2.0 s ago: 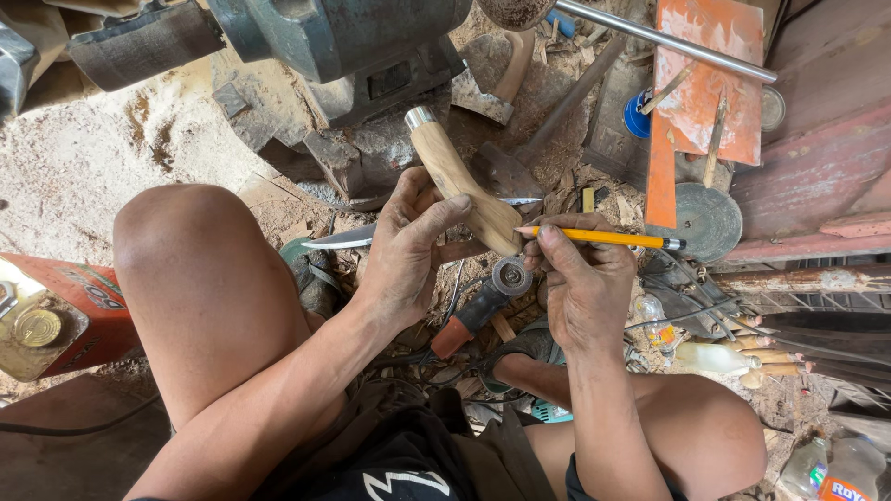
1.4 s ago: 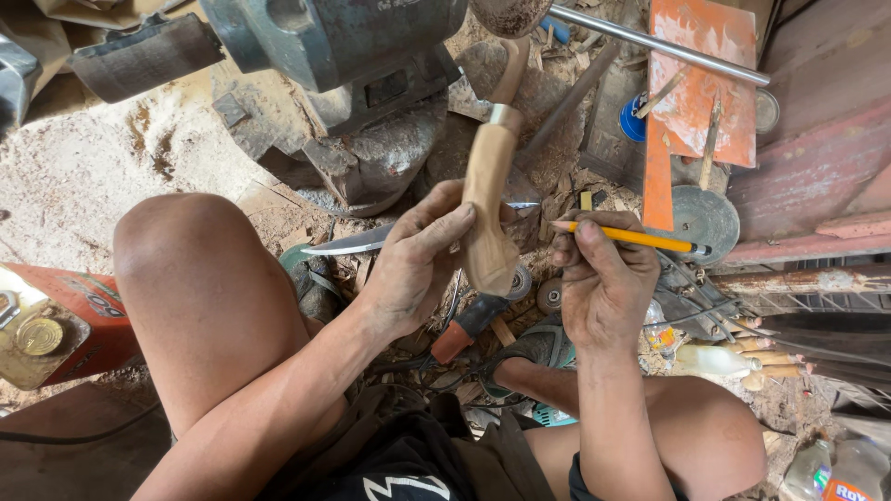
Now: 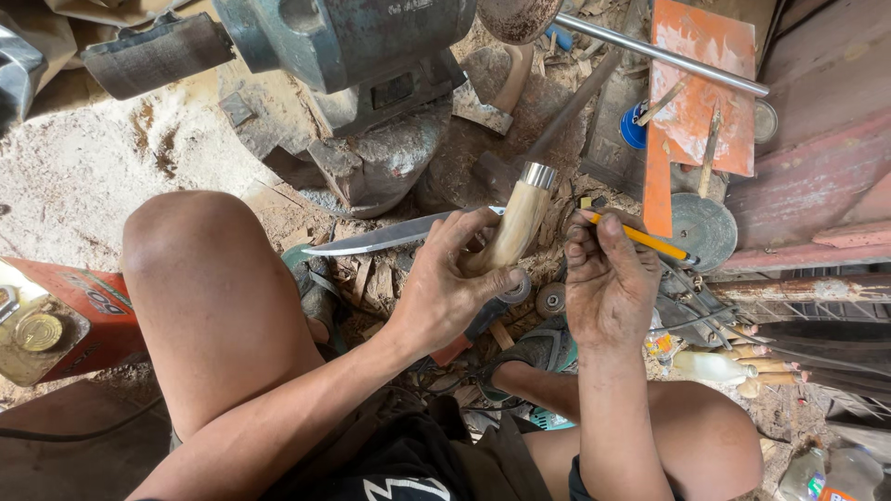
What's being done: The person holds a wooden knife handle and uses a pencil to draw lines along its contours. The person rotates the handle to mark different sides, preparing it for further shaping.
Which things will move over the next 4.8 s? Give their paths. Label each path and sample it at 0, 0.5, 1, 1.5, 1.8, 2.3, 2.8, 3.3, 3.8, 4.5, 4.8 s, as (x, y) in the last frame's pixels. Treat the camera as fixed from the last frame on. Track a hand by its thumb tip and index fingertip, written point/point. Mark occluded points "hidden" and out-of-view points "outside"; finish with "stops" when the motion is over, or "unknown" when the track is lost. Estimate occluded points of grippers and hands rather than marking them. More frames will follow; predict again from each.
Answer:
wooden knife handle with metal ferrule: (515, 227) (526, 250) (529, 256) (529, 256) (529, 256) (530, 257) (528, 258) (528, 256) (523, 239) stops
left hand: (524, 281)/(500, 219) (510, 267)/(523, 233) (507, 265)/(527, 233) (507, 269)/(528, 233) (506, 268)/(528, 233) (507, 268)/(528, 233) (507, 266)/(530, 236) (508, 268)/(527, 235) (518, 283)/(509, 235) (515, 276)/(508, 235) (514, 280)/(499, 232)
right hand: (615, 223)/(609, 214) (600, 222)/(597, 211) (601, 222)/(595, 213) (601, 224)/(597, 215) (598, 223)/(596, 215) (600, 224)/(596, 215) (597, 222)/(595, 214) (596, 224)/(595, 213) (616, 225)/(610, 217) (604, 222)/(599, 213) (604, 223)/(598, 214)

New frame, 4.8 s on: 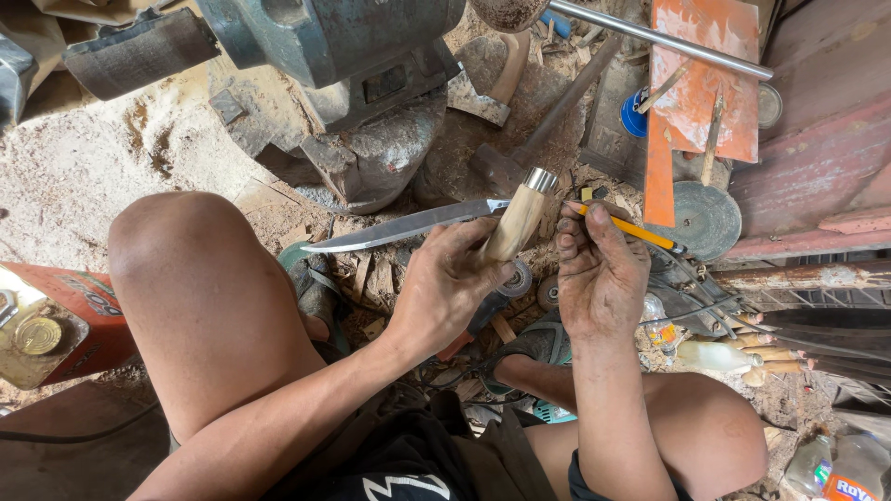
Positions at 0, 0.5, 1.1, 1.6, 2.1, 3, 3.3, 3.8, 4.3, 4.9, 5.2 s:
wooden knife handle with metal ferrule: (514, 230) (509, 225) (522, 246) (521, 249) (519, 246) (506, 241) (502, 239) (498, 239) (493, 240) stops
yellow pencil: (626, 228) (623, 227) (624, 228) (624, 229) (619, 230) (603, 235) (597, 238) (590, 239) (581, 243) stops
left hand: (511, 274)/(495, 226) (507, 273)/(490, 221) (503, 263)/(519, 238) (500, 262)/(521, 235) (497, 259)/(518, 230) (487, 243)/(507, 221) (482, 234)/(503, 218) (477, 229)/(501, 215) (475, 224)/(498, 214) (472, 212)/(499, 218) (470, 213)/(498, 222)
right hand: (602, 214)/(596, 205) (598, 214)/(593, 205) (594, 214)/(590, 205) (594, 213)/(589, 205) (587, 215)/(585, 207) (560, 227)/(561, 217) (546, 234)/(549, 225) (539, 241)/(540, 231) (529, 252)/(529, 244) (526, 251)/(525, 244) (524, 259)/(523, 249)

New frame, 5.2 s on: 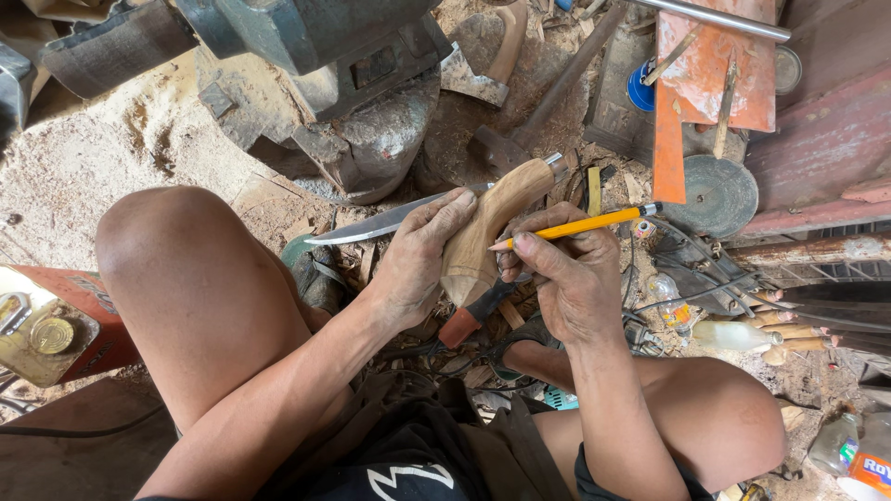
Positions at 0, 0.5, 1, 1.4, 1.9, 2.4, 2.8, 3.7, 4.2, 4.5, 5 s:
wooden knife handle with metal ferrule: (483, 224) (480, 227) (479, 226) (479, 229) (478, 229) (477, 230) (481, 204) (460, 202) (452, 196) stops
yellow pencil: (576, 227) (576, 230) (576, 231) (577, 235) (574, 235) (573, 231) (638, 206) (615, 210) (621, 209) (619, 212) (626, 223)
left hand: (465, 197)/(495, 206) (461, 196)/(489, 204) (460, 195)/(486, 203) (459, 197)/(487, 205) (458, 197)/(486, 203) (460, 197)/(489, 203) (477, 205)/(486, 185) (461, 192)/(453, 165) (427, 176)/(450, 163) (428, 173)/(462, 152) (445, 185)/(452, 148)
right hand: (522, 242)/(521, 232) (517, 249)/(518, 240) (516, 253)/(518, 243) (515, 263)/(518, 258) (513, 263)/(516, 256) (512, 251)/(514, 242) (594, 203)/(593, 195) (565, 208)/(567, 203) (569, 205)/(571, 199) (566, 210)/(568, 201) (564, 216)/(567, 208)

